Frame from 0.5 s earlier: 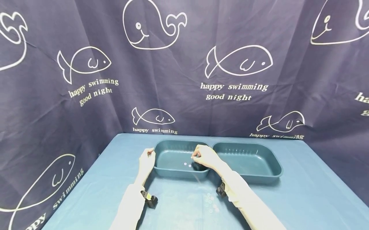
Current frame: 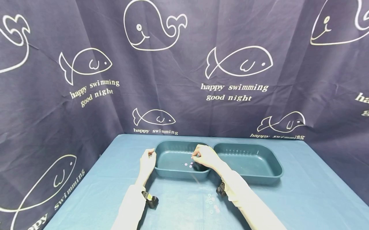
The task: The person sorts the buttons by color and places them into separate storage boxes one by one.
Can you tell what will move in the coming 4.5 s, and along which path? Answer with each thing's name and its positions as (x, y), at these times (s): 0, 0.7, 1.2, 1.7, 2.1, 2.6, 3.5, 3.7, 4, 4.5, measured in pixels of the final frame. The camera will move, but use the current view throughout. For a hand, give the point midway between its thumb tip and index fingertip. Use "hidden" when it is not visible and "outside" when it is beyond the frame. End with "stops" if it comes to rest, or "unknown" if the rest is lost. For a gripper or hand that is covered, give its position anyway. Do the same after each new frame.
right hand: (195, 159) (197, 158) (201, 164) (207, 173) (211, 177) (213, 180) (216, 186) (216, 188) (217, 191) (218, 198)

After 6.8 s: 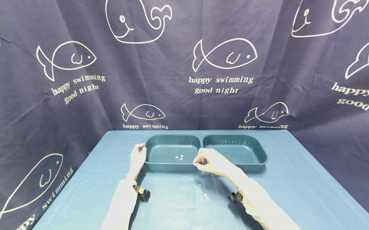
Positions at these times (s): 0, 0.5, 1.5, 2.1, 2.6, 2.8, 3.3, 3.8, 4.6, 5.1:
small pink button: (194, 164) (187, 158) (185, 153) (185, 152) (184, 152) (184, 151) (184, 152) (185, 157) stops
right hand: (198, 166) (191, 161) (189, 155) (189, 153) (188, 153) (188, 153) (188, 152) (188, 153) (190, 152) (194, 159)

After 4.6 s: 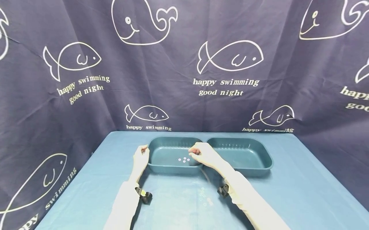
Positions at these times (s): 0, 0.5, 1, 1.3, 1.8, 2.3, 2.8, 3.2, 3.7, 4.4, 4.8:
right hand: (193, 155) (197, 162) (203, 169) (207, 176) (210, 185) (211, 192) (213, 198) (215, 204) (215, 206) (215, 204) (214, 198)

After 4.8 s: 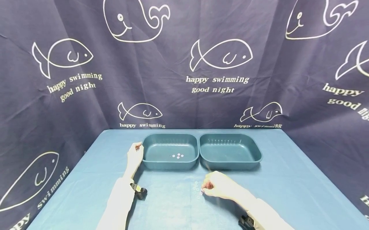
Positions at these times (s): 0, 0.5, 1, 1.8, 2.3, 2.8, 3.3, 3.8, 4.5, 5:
small pink button: (202, 190) (200, 181) (194, 169) (188, 156) (185, 151) (185, 149) (183, 149) (183, 150) (183, 157) (183, 157)
right hand: (207, 191) (205, 181) (199, 170) (192, 157) (189, 153) (189, 150) (187, 150) stops

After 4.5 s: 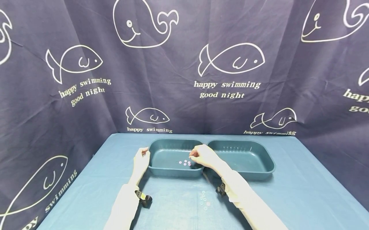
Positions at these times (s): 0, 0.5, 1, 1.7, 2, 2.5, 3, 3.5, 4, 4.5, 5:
right hand: (193, 158) (193, 158) (195, 158) (200, 162) (201, 165) (204, 171) (204, 178) (205, 184) (207, 192) (211, 201) (212, 206)

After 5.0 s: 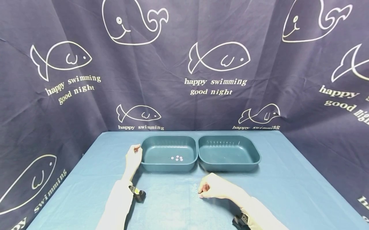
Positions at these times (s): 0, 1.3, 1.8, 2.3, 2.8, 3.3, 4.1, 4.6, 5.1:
small pink button: (199, 195) (197, 181) (192, 171) (188, 164) (184, 160) (179, 157) (173, 154) (170, 153) (168, 153)
right hand: (204, 197) (202, 182) (198, 173) (193, 166) (188, 162) (183, 159) (178, 155) (175, 154) (172, 155)

